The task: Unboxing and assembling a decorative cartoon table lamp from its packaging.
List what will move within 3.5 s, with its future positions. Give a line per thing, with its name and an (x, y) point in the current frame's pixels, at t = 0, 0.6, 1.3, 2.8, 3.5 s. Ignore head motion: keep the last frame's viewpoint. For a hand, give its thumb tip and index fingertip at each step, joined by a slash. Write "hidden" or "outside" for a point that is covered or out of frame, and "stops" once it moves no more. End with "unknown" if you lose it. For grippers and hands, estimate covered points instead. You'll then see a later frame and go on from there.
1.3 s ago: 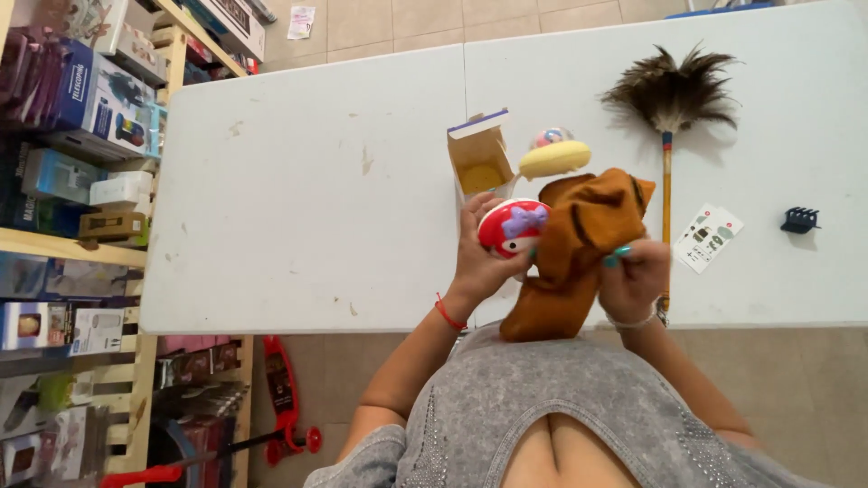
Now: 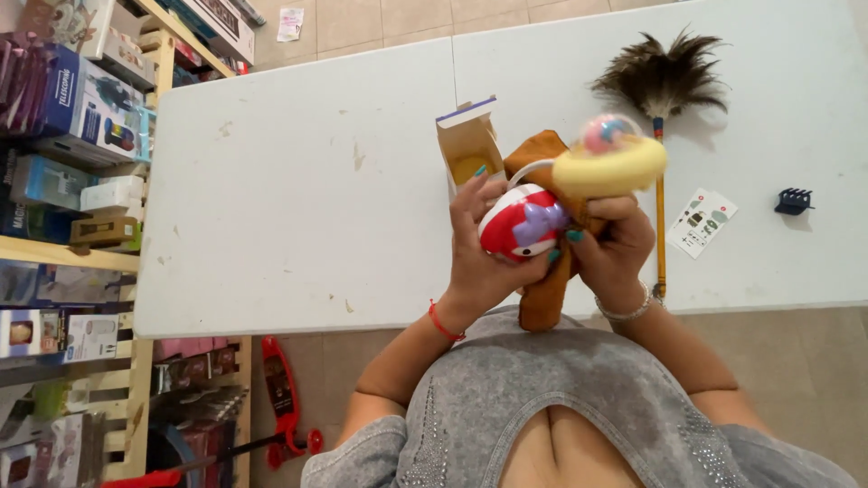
red and yellow cartoon table lamp: (536, 210) (522, 206) (564, 206) (531, 181) (521, 150)
orange-brown cloth: (559, 244) (562, 217) (571, 181) (550, 226) (563, 193)
left hand: (551, 249)/(480, 175) (545, 247)/(471, 178) (550, 244)/(493, 182) (512, 204)/(509, 157) (512, 192)/(502, 152)
right hand: (578, 223)/(592, 213) (547, 239)/(554, 230) (537, 250)/(531, 231) (545, 217)/(577, 159) (542, 206)/(587, 163)

